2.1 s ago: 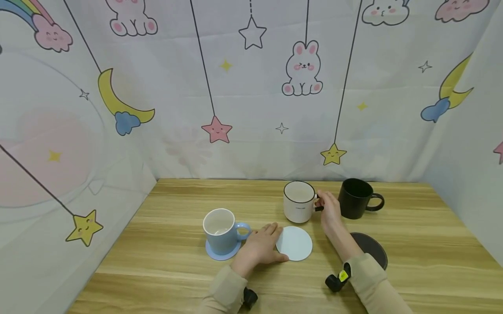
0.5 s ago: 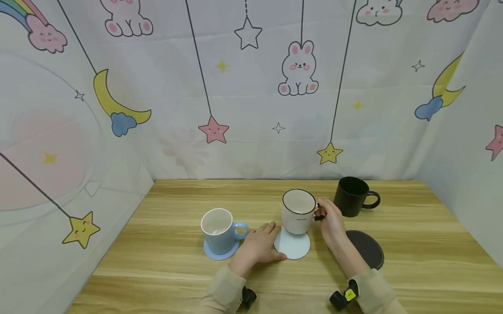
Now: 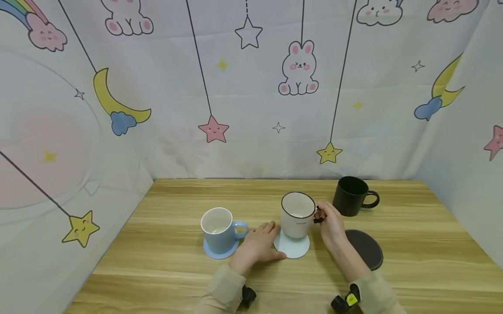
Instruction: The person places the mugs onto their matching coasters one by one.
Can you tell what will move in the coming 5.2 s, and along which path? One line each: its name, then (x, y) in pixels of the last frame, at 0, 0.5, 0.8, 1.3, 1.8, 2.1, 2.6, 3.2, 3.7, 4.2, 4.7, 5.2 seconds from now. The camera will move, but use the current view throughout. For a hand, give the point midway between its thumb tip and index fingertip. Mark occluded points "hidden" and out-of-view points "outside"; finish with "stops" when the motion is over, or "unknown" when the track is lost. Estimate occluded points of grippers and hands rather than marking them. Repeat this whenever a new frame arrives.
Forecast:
white mug with black rim and handle: (297, 215) (296, 220) (295, 224) (295, 226) stops
right hand: (317, 207) (315, 211) (315, 214) (314, 214) (312, 216) (313, 217) (311, 218) (309, 218) (307, 219) (307, 213) (313, 213) (322, 218)

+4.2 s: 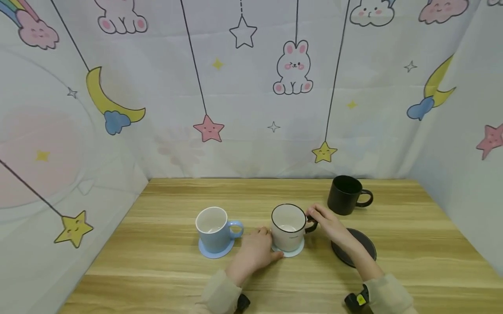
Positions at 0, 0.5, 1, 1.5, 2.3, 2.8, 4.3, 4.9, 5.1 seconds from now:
left hand: (271, 243) (271, 250) (276, 256) (288, 258) (307, 254) (321, 249) (336, 239) stops
right hand: (302, 212) (308, 212) (317, 217) (328, 220) (348, 218) (359, 209) (365, 191) (362, 186) (361, 185)

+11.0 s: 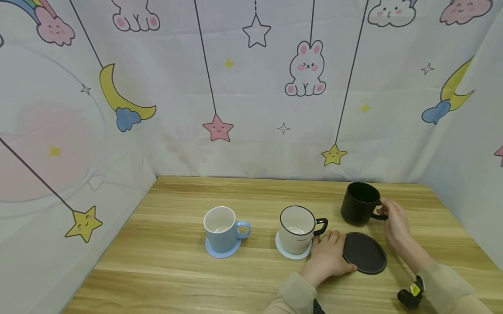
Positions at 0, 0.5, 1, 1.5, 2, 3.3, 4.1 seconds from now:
black mug: (361, 204) (363, 206) (368, 212) (369, 218) (369, 224) hidden (372, 240)
right hand: (375, 201) (379, 203) (385, 209) (388, 215) (388, 221) unknown

